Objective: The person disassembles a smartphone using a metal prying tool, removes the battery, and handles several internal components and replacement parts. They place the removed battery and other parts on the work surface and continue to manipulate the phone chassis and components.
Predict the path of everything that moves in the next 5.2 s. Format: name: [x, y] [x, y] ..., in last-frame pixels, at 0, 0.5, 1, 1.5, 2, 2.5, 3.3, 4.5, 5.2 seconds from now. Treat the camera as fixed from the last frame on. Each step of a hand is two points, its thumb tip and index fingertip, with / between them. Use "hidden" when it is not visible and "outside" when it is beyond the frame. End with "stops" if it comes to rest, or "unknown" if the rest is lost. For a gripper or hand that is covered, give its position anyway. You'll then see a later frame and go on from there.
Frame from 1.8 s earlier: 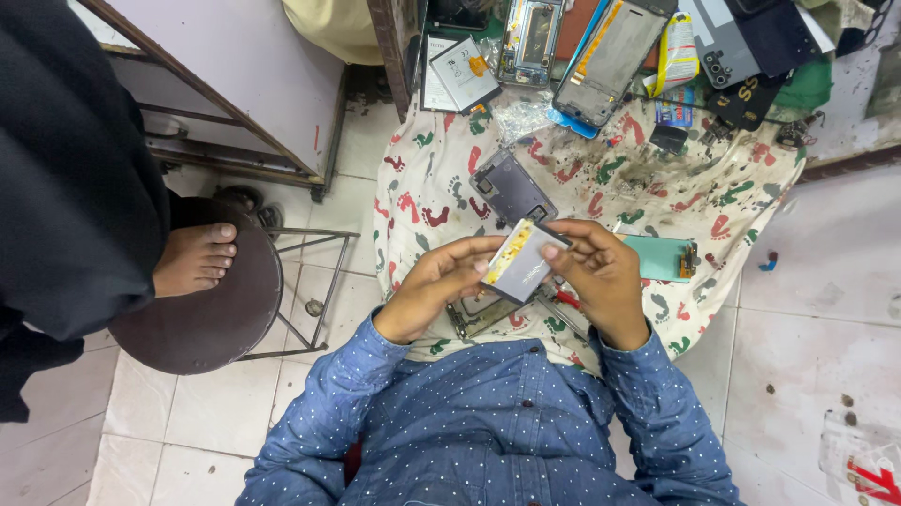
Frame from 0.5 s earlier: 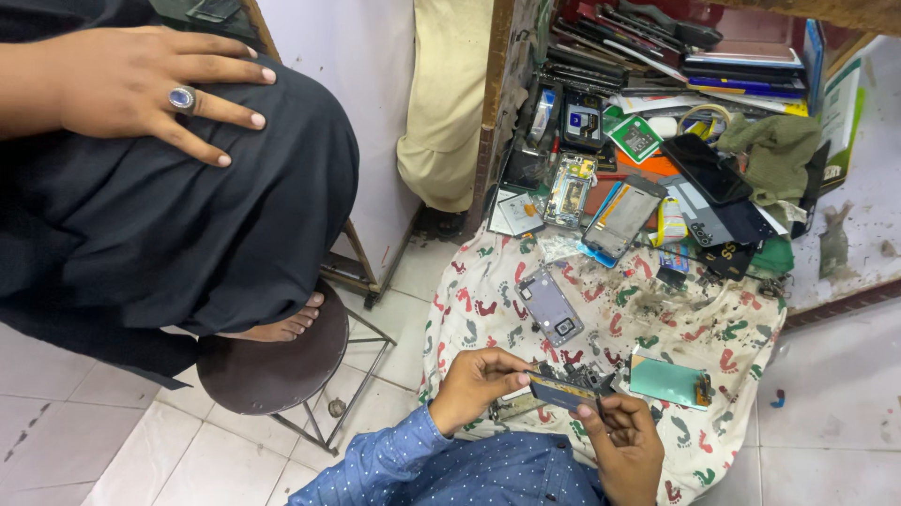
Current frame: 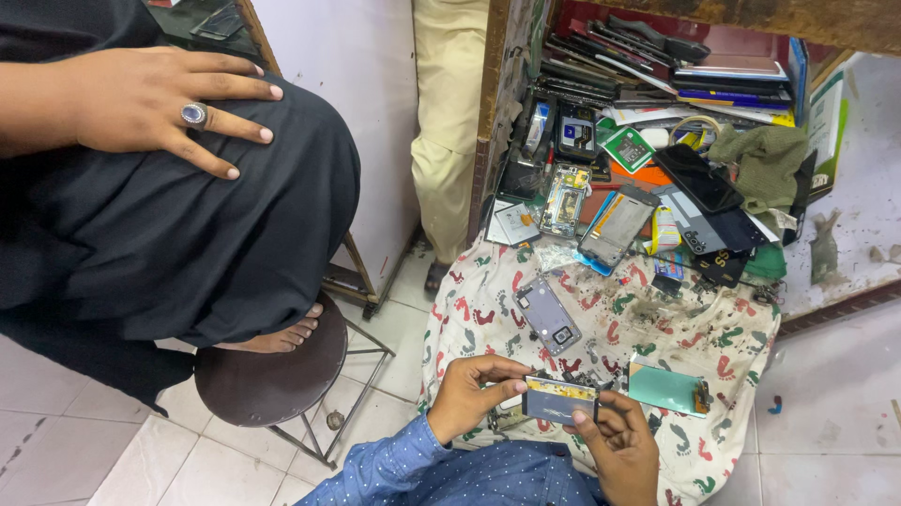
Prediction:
phone battery with white label: [559, 402] [552, 431] [550, 436] [544, 430] [572, 412] [574, 416] [550, 421] [545, 398] [555, 392]
left hand: [522, 386]/[525, 371] [526, 406]/[536, 388] [528, 415]/[543, 392] [536, 432]/[541, 419] [549, 442]/[543, 373] [540, 415]/[558, 383] [536, 411]/[542, 399] [512, 378]/[530, 376] [502, 373]/[519, 375]
right hand: [582, 418]/[594, 397] [552, 438]/[554, 405] [549, 445]/[549, 408] [566, 443]/[557, 422] [579, 438]/[570, 420] [548, 442]/[566, 411] [561, 433]/[552, 423] [566, 429]/[552, 410] [572, 425]/[560, 413]

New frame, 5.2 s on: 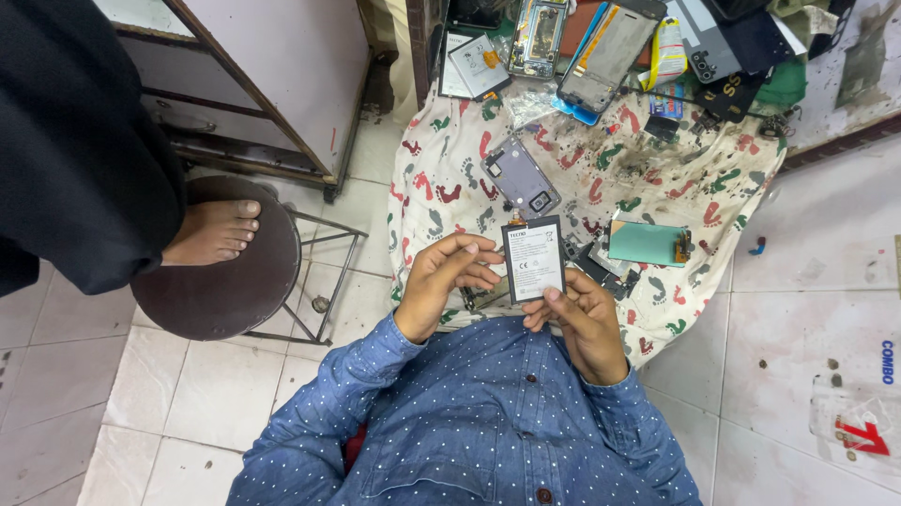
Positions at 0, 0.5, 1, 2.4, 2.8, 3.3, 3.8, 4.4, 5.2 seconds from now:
phone battery with white label: [534, 260] [518, 261] [559, 90] outside stops
gray phone chassis with orange flex cable: [611, 53] [611, 53] [611, 53] [611, 53] [611, 53] [611, 53] [618, 57] [604, 156] [495, 255]
blue-backed display panel: [580, 62] [580, 62] [580, 62] [580, 62] [580, 62] [580, 62] [584, 72] [571, 164] [475, 267]
left hand: [470, 250]/[491, 247] [482, 258]/[492, 247] [451, 249]/[467, 237] [441, 245]/[457, 237] [439, 245]/[455, 236] [448, 242]/[464, 236] [453, 247]/[469, 241] [476, 235]/[494, 224] [459, 232]/[489, 203]
right hand: [552, 292]/[539, 281] [544, 290]/[526, 279] [560, 138]/[556, 132] [468, 21]/[497, 46] [493, 56]/[500, 56] [610, 112]/[610, 118] [624, 94]/[619, 107] [610, 204]/[600, 189] [483, 321]/[527, 252]

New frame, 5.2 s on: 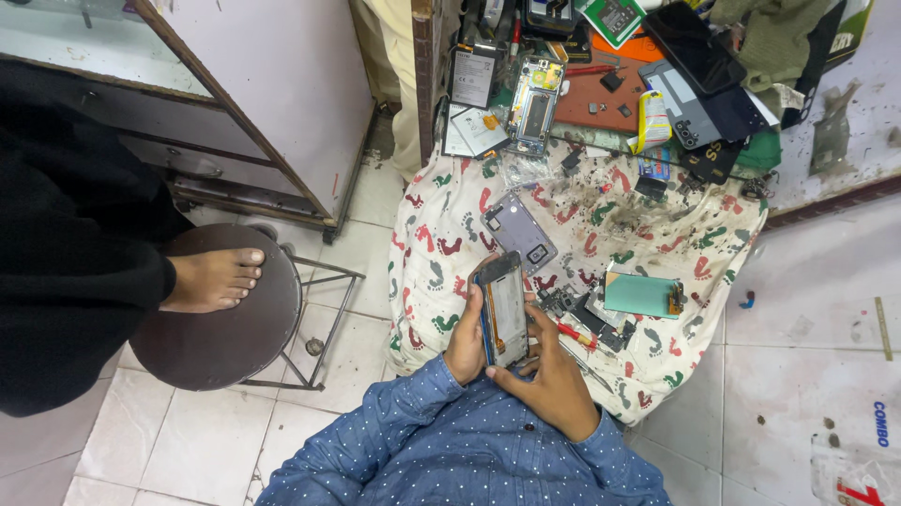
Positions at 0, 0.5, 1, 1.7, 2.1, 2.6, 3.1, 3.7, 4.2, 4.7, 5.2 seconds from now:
gray phone chassis with orange flex cable: [504, 309] [514, 306] [529, 304] [559, 308] [550, 309] [546, 310] [560, 300] [551, 304] [543, 300] [563, 298] [541, 300]
blue-backed display panel: [486, 320] [488, 329] [496, 322] [481, 313] [485, 314] [486, 311] [394, 271] hidden hidden hidden hidden
left hand: [468, 285]/[497, 257] [481, 287]/[503, 257] [477, 285]/[501, 251] [463, 273]/[482, 239] [490, 301]/[488, 245] [491, 301]/[490, 250] [410, 258]/[395, 248] [469, 179]/[467, 185] [415, 208]/[422, 210] [522, 312]/[507, 262] [496, 287]/[495, 256]
right hand: [491, 372]/[533, 304] [506, 365]/[540, 298] [519, 364]/[547, 298] [542, 378]/[573, 306] [534, 379]/[569, 307] [532, 375]/[565, 307] [546, 362]/[585, 299] [544, 368]/[580, 304] [537, 364]/[574, 299] [568, 358]/[601, 297] [550, 364]/[607, 294]

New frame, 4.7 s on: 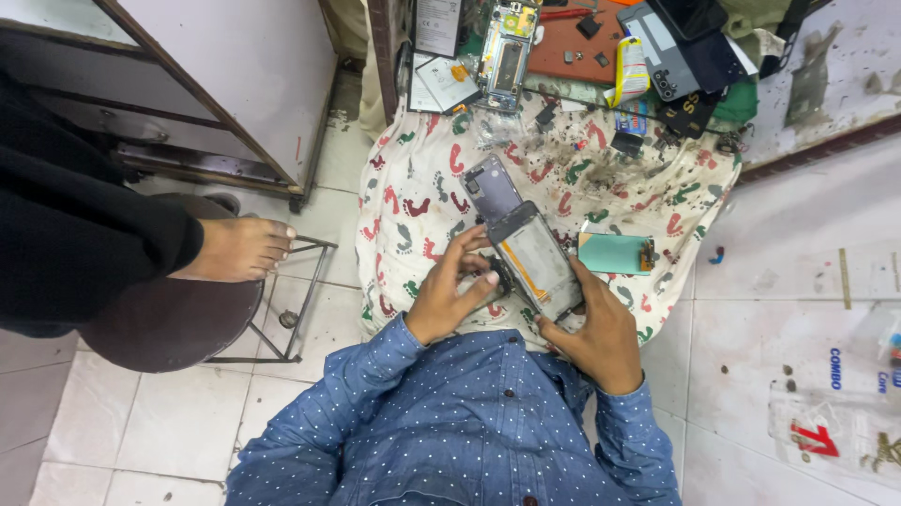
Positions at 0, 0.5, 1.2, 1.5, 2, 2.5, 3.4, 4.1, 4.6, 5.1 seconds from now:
gray phone chassis with orange flex cable: [536, 261] [513, 264] [447, 271] [448, 270] [454, 273] [452, 272] [449, 265] stops
left hand: [494, 277]/[478, 225] [467, 251]/[466, 218] [424, 241]/[429, 212] [426, 238]/[430, 209] [430, 238]/[433, 211] [427, 234]/[424, 208] [414, 225]/[419, 208] [418, 228]/[422, 216] [421, 226]/[423, 212] [417, 221]/[418, 210]
right hand: [541, 321]/[575, 258] [523, 329]/[581, 256] [589, 294]/[602, 268] [568, 314]/[569, 296] [563, 318]/[566, 313] [583, 308]/[587, 305] [630, 275]/[630, 278] stops

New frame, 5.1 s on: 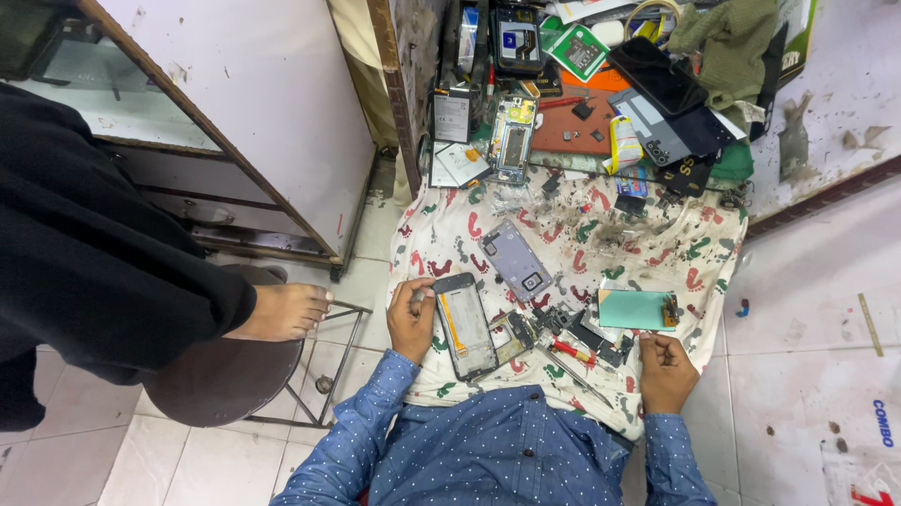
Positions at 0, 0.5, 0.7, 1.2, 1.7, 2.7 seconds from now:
gray phone chassis with orange flex cable: [465, 326] [462, 326] [464, 326] [476, 342] stops
green-backed display panel: [636, 309] [636, 309] [636, 309] [636, 309] [636, 309] [626, 325]
left hand: [430, 291]/[431, 281] [437, 298]/[431, 282] [443, 300]/[434, 279] [464, 313]/[459, 294] [464, 318]/[465, 293] [470, 319]/[472, 296]
right hand: [646, 336]/[647, 338] [564, 339]/[572, 320] [516, 346]/[530, 324] [515, 318]/[503, 309] [524, 323]/[520, 298] [617, 331]/[637, 307]

